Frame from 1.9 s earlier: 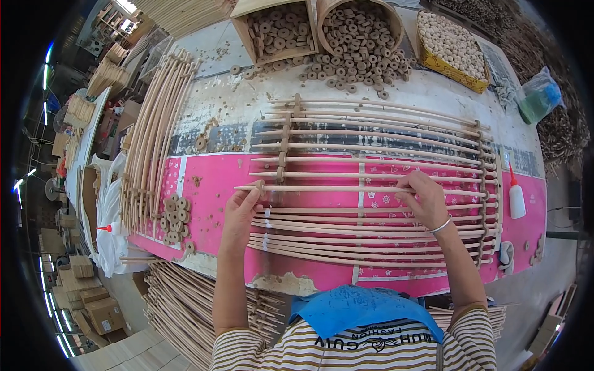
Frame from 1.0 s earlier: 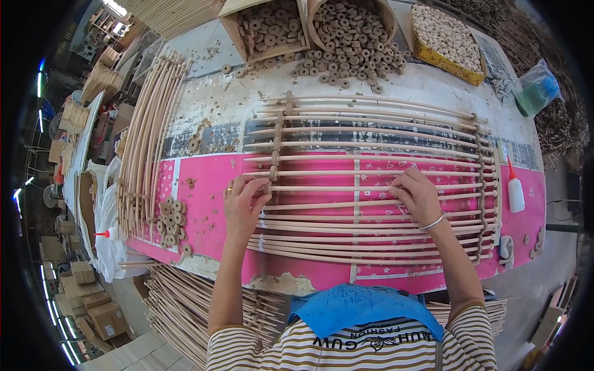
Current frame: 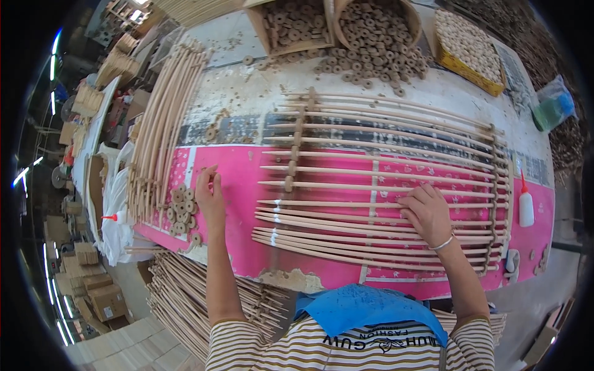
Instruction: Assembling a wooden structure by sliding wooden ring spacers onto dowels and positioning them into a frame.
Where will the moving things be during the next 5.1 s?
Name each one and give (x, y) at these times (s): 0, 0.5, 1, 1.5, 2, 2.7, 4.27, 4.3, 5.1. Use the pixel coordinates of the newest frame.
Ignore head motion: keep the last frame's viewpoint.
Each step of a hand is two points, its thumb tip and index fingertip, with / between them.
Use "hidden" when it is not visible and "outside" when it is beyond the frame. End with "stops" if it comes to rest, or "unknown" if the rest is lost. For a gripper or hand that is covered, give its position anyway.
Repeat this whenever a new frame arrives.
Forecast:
pointed wooden dowel: (382, 205) (380, 208) (376, 194) (377, 194) (371, 193) (372, 200) (396, 208) (396, 207) (370, 223)
brown wooden ring spacer: (212, 133) (208, 137) (219, 152) (247, 181) (251, 183) (262, 191) (293, 198) (293, 197) hidden
left hand: (219, 176)/(217, 167) (212, 144)/(207, 127) (219, 158)/(220, 149) (239, 182)/(246, 171) (248, 184)/(230, 166) (261, 194)/(235, 168) (277, 209)/(278, 192) (277, 208)/(278, 191) (316, 233)/(319, 207)
right hand: (404, 212)/(404, 203) (409, 212)/(410, 205) (407, 203)/(408, 197) (405, 201)/(407, 194) (394, 200)/(395, 194) (393, 203)/(398, 201) (392, 209)/(395, 204) stops

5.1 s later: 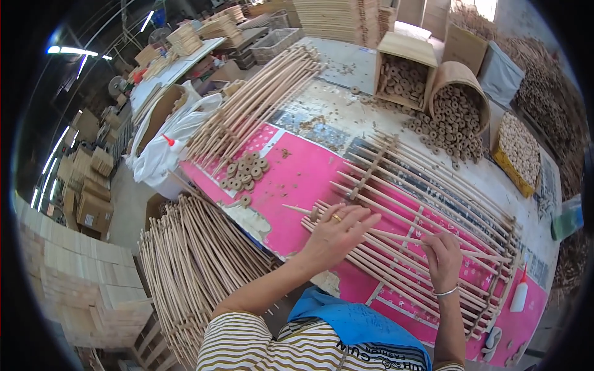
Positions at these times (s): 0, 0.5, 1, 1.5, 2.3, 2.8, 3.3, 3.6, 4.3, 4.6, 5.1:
pointed wooden dowel: (408, 239) (305, 152) (269, 109) (279, 103) (279, 103) (279, 103) hidden hidden hidden hidden hidden
brown wooden ring spacer: (355, 91) (355, 91) (355, 91) (355, 91) (355, 93) (330, 129) hidden hidden hidden hidden hidden
left hand: (360, 237)/(377, 213) (258, 189)/(269, 168) (247, 126)/(250, 120) (256, 124)/(257, 122) (361, 112)/(363, 101) (331, 135)/(333, 127) (395, 93)/(401, 71) (395, 98)/(394, 82) (393, 100)/(396, 86) (394, 99)/(397, 88) (386, 102)/(389, 92)
right hand: (425, 245)/(427, 241) (385, 228)/(382, 215) (381, 242)/(380, 234) (383, 238)/(382, 230) (399, 241)/(400, 233) (394, 243)/(394, 234) (407, 248)/(410, 237) (412, 247)/(415, 235) (410, 249)/(413, 236) (410, 248)/(413, 238) (412, 251)/(415, 242)

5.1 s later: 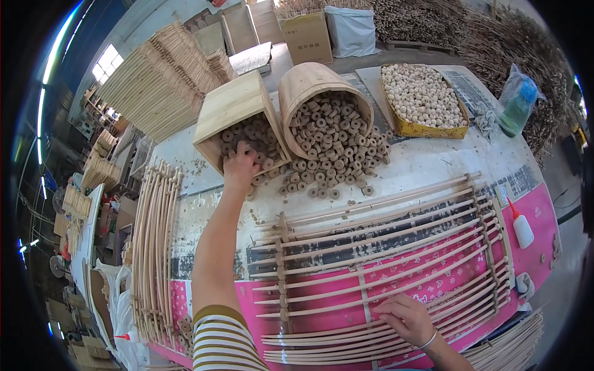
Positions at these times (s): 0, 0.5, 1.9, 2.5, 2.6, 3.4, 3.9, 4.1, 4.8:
pointed wooden dowel: (379, 323) (379, 323) (377, 302) (374, 307) (374, 308) (374, 306) (373, 302) (372, 302) (389, 290)
handful of brown wooden rings: (245, 153) (207, 245) (210, 301) stops
brown wooden ring spacer: hidden hidden (240, 308) (249, 307) (254, 307) (264, 305) (275, 305) (275, 306) (259, 304)
left hand: (254, 169)/(249, 157) (220, 252)/(211, 245) (241, 330)/(235, 324) (253, 328)/(246, 322) (257, 329)/(250, 322) (270, 329)/(261, 320) (279, 328)/(273, 319) (282, 329)/(275, 319) (275, 327)/(270, 315)
right hand: (380, 318)/(378, 310) (378, 332)/(372, 326) (408, 299)/(409, 295) (410, 301)/(411, 296) (408, 302)/(409, 297) (405, 302)/(407, 297) (404, 296)/(407, 290) (403, 296)/(406, 290) (393, 295)/(396, 289)

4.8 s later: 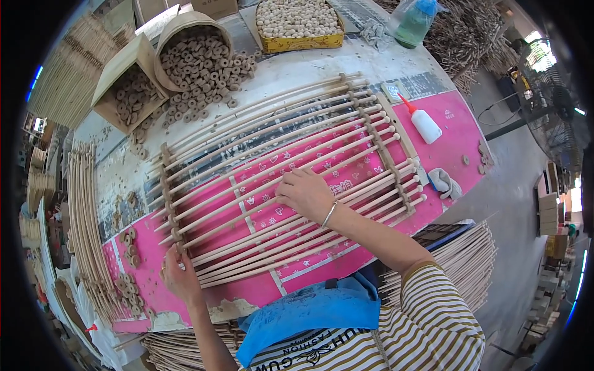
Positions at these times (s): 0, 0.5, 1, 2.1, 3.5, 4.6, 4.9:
pointed wooden dowel: (278, 199) (267, 205) (260, 182) (266, 185) stops
pointed wooden dowel: (290, 220) (290, 220) (290, 220) (290, 220) (274, 224) (265, 214) (265, 214)
brown wooden ring spacer: (179, 249) (187, 247) (172, 229) (179, 229) stops
brown wooden ring spacer: hidden hidden hidden (142, 257) (171, 263) (185, 250) (191, 247)
left hand: (183, 259)/(175, 247) (186, 258)/(177, 248) (162, 261)/(147, 252) (142, 264)/(131, 256) (164, 273)/(160, 270) (180, 263)/(173, 258) (187, 261)/(178, 255)
right hand: (279, 201)/(280, 195) (285, 198)/(285, 192) (286, 172)/(286, 167) (296, 194)/(292, 185) (295, 222)/(295, 216) (280, 214)/(281, 208) (280, 210)/(282, 205)

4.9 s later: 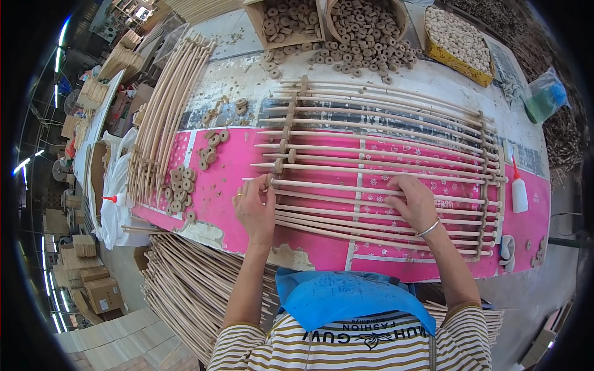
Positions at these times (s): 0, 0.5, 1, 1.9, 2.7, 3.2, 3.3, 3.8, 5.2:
pointed wooden dowel: (366, 190) (377, 190) (372, 189) (369, 188) (390, 132) stops
pointed wooden dowel: (366, 203) (366, 203) (366, 203) (366, 203) (366, 203) (366, 203) (366, 203) (366, 199) (375, 192)
brown wooden ring spacer: (241, 105) (241, 105) (241, 105) (241, 105) (241, 105) (239, 108) (239, 108) (230, 175) (248, 178)
brown wooden ring spacer: (269, 180) (269, 182) (256, 183) (267, 182) (306, 127) stops
left hand: (270, 189)/(266, 179) (274, 188)/(271, 178) (270, 188)/(266, 178) (273, 190)/(267, 176) (229, 137)/(221, 120) (238, 110)/(238, 102) (239, 114)/(236, 106) (227, 178)/(229, 171) (246, 182)/(249, 173)
right hand: (389, 193)/(393, 190) (385, 193)/(388, 189) (382, 192)/(385, 187) (392, 192)/(395, 188) (417, 143)/(421, 140) (419, 157)/(420, 147) (404, 184)/(406, 175) (389, 205)/(390, 200) (379, 193)/(383, 188)

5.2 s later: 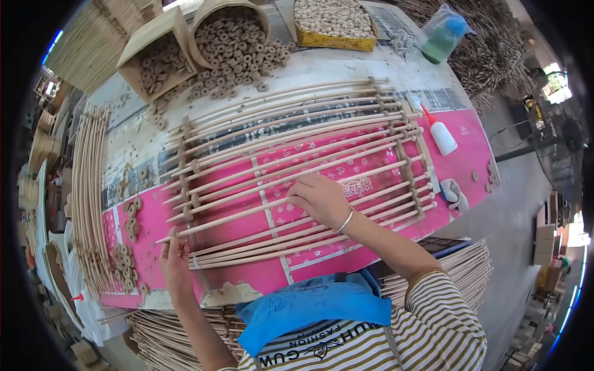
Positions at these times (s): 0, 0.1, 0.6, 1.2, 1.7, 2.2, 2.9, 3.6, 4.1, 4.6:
pointed wooden dowel: (290, 199) (290, 196) (277, 199) (276, 200) (265, 167) (275, 116) (272, 119) (262, 116) stops
pointed wooden dowel: (302, 221) (302, 221) (302, 221) (302, 221) (302, 221) (302, 221) (302, 221) (302, 221) (289, 224) (281, 219)
brown wooden ring spacer: (174, 234) (175, 232) (187, 231) (196, 230) (174, 207) (189, 137) (193, 142) stops
brown wooden ring spacer: hidden hidden (160, 126) (160, 126) (160, 126) (160, 126) (160, 126) (136, 171) (145, 233) (145, 232)
brown wooden ring spacer: hidden hidden hidden hidden hidden hidden hidden hidden (154, 241) (169, 252)
left hand: (171, 239)/(171, 229) (174, 237)/(175, 227) (191, 242)/(177, 222) (200, 239)/(189, 221) (163, 236)/(146, 224) (160, 242)/(149, 232) (159, 150)/(153, 130) (146, 177)/(138, 166) (160, 246)/(149, 234) (163, 256)/(167, 244)
right hand: (289, 201)/(290, 195) (291, 197)/(294, 191) (297, 195)/(298, 188) (297, 195)/(300, 190) (300, 157)/(302, 152) (300, 115)/(303, 109) (304, 119)/(304, 109) (321, 182)/(317, 172) (313, 220)/(310, 213) (312, 214)/(311, 209)

